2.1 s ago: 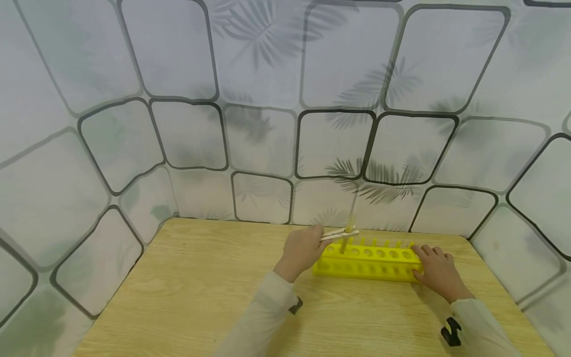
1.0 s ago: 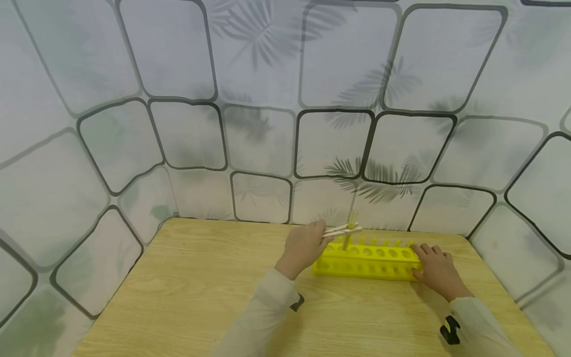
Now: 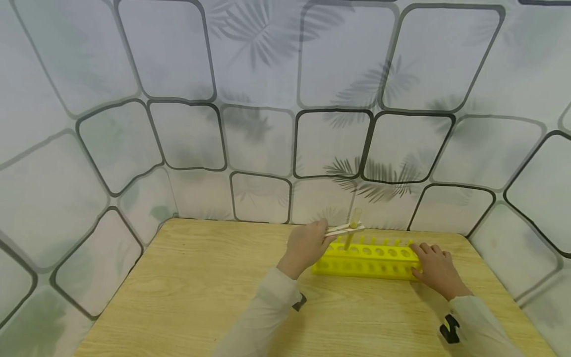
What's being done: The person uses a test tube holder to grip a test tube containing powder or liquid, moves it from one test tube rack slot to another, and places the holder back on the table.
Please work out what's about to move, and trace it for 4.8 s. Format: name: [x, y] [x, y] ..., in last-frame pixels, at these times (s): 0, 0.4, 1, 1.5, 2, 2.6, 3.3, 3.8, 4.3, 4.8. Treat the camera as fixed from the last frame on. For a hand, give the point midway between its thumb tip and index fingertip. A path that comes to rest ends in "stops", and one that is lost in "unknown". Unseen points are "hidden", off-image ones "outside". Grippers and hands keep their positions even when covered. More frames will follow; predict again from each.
wooden test tube holder: [335, 232] [337, 232] [339, 231] [342, 232] [343, 232] [345, 232] [347, 231] [349, 232] stops
glass test tube with brown contents: [352, 231] [354, 231] [356, 230] [359, 230] [360, 230] [363, 230] [365, 230] stops
left hand: [329, 237] [331, 237] [333, 237] [335, 237] [338, 237] [339, 237] [341, 237] [343, 237] stops

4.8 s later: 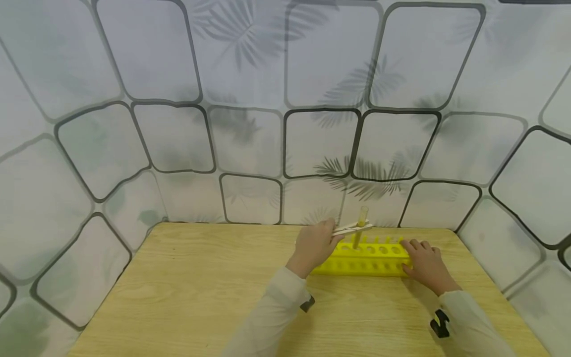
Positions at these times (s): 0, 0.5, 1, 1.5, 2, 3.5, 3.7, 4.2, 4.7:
glass test tube with brown contents: [360, 228] [361, 228] [362, 230] [364, 230] [363, 231] [361, 237] stops

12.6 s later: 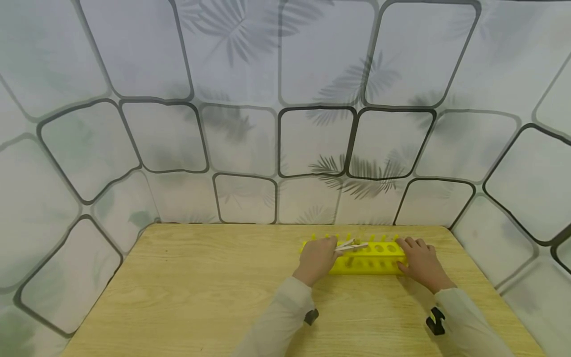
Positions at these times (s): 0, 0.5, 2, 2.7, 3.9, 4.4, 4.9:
wooden test tube holder: [341, 249] [342, 248] [345, 240] [346, 237] [346, 231] [342, 229] [335, 229]
left hand: [337, 253] [338, 252] [340, 245] [341, 242] [341, 236] [338, 233] [331, 233]

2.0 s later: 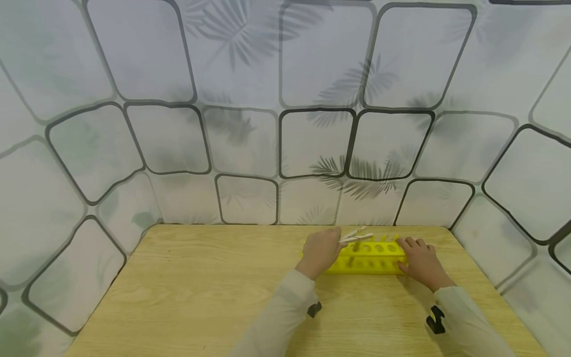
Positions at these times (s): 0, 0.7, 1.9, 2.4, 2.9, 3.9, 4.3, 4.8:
wooden test tube holder: [345, 240] [346, 237] [347, 230] [343, 229] [335, 228] [317, 227] [308, 229] [297, 231]
left hand: [340, 245] [341, 242] [341, 236] [338, 233] [331, 232] [312, 232] [305, 233] [295, 235]

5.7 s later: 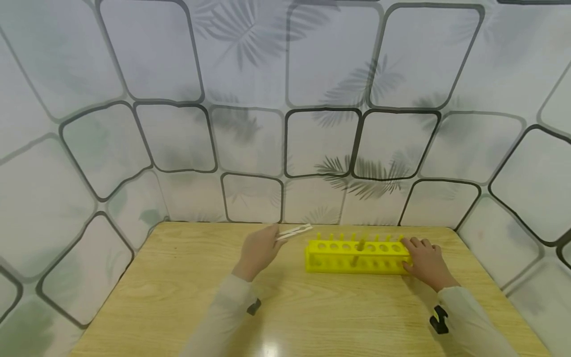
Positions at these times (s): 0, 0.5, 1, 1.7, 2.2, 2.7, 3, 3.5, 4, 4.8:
wooden test tube holder: [283, 236] [273, 240] [263, 242] [251, 251] [247, 253] [242, 256] [239, 261] [234, 263] [230, 267] [226, 272]
left hand: [281, 240] [273, 243] [264, 245] [253, 252] [249, 254] [245, 256] [242, 261] [236, 264] [231, 267] [226, 271]

